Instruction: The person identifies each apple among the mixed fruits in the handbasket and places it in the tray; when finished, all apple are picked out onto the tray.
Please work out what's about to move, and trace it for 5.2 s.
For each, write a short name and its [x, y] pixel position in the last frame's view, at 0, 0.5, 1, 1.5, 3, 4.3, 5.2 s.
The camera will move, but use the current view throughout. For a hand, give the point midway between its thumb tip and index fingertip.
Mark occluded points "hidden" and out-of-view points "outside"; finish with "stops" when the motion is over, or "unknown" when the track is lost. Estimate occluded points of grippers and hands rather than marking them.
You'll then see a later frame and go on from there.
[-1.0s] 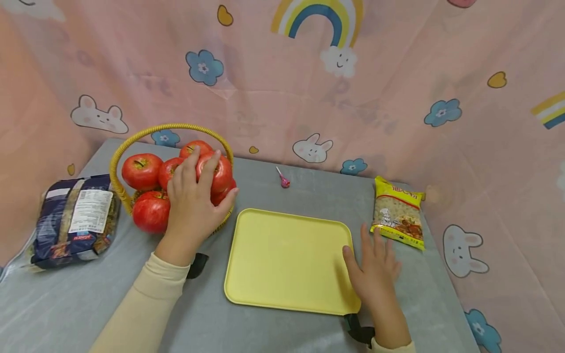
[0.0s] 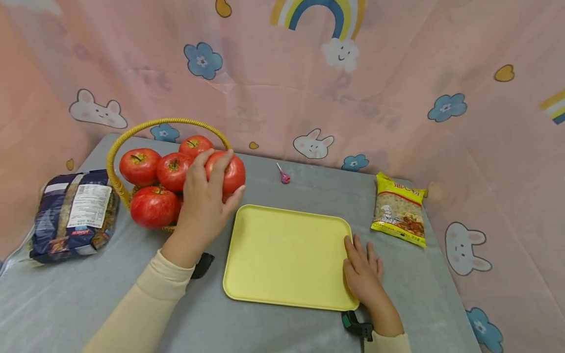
red apple: [224, 173] [265, 210] [261, 213] [263, 213] [257, 214] stops
red apple: [154, 207] [154, 207] [154, 207] [154, 207] [157, 205] [302, 225] [302, 225]
left hand: [248, 173] [285, 208] [281, 214] [282, 215] [176, 196] [326, 227] [323, 227]

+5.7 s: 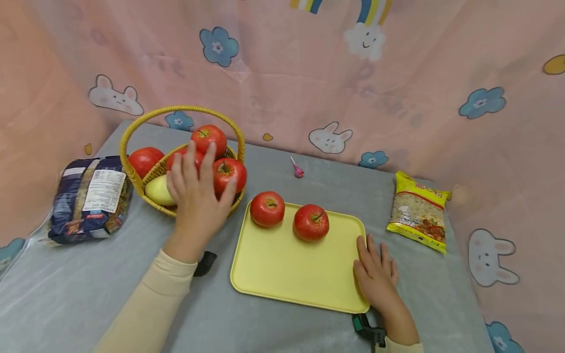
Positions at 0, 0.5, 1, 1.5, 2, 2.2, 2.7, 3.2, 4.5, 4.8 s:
red apple: [183, 164] [189, 165] [188, 165] [290, 185] [357, 224] [351, 226] [345, 221] stops
red apple: [229, 176] [229, 176] [229, 176] [229, 176] [229, 176] [229, 176] [229, 176] [229, 176] [232, 175] [296, 201]
left hand: [236, 165] [207, 159] [206, 159] [309, 184] [378, 230] [372, 231] [365, 220] [348, 197] [253, 167] [318, 200]

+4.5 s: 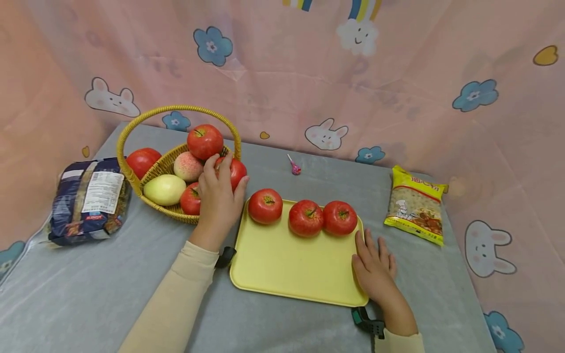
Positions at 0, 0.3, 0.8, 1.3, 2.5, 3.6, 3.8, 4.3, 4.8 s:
red apple: [230, 174] [293, 197] [343, 254] stops
red apple: [205, 141] [205, 141] [205, 141] [205, 141] [208, 140] [308, 253] stops
red apple: [192, 199] [192, 199] [192, 199] [192, 199] [192, 199] [192, 199] [192, 199] [192, 199] [205, 193]
left hand: [250, 165] [315, 196] [366, 262] [362, 258] [227, 139] [327, 263] [327, 263] [318, 251] [235, 184]

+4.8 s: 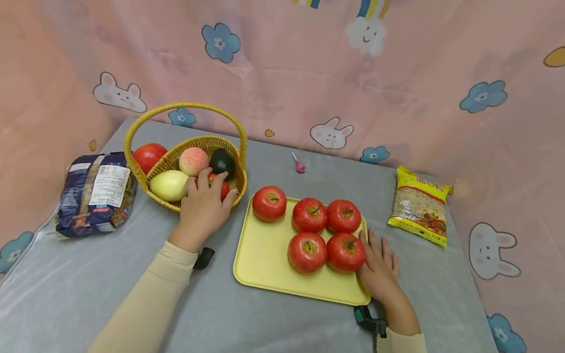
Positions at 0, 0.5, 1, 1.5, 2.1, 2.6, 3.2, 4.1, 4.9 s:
red apple: [212, 189] [214, 186] [272, 229] [272, 238] stops
left hand: [239, 181] [239, 182] [294, 229] [296, 239] [295, 238] [296, 237] [296, 232] [185, 137] [183, 143]

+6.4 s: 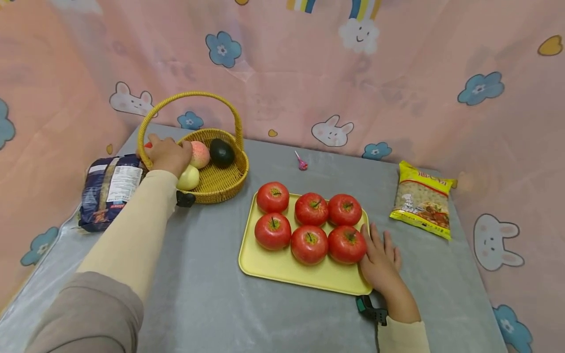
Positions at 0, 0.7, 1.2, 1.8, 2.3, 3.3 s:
red apple: [152, 149] [153, 147] [154, 139] [163, 127] [212, 147] [272, 266]
left hand: [189, 145] [192, 143] [189, 134] [199, 128] [241, 159] [296, 295]

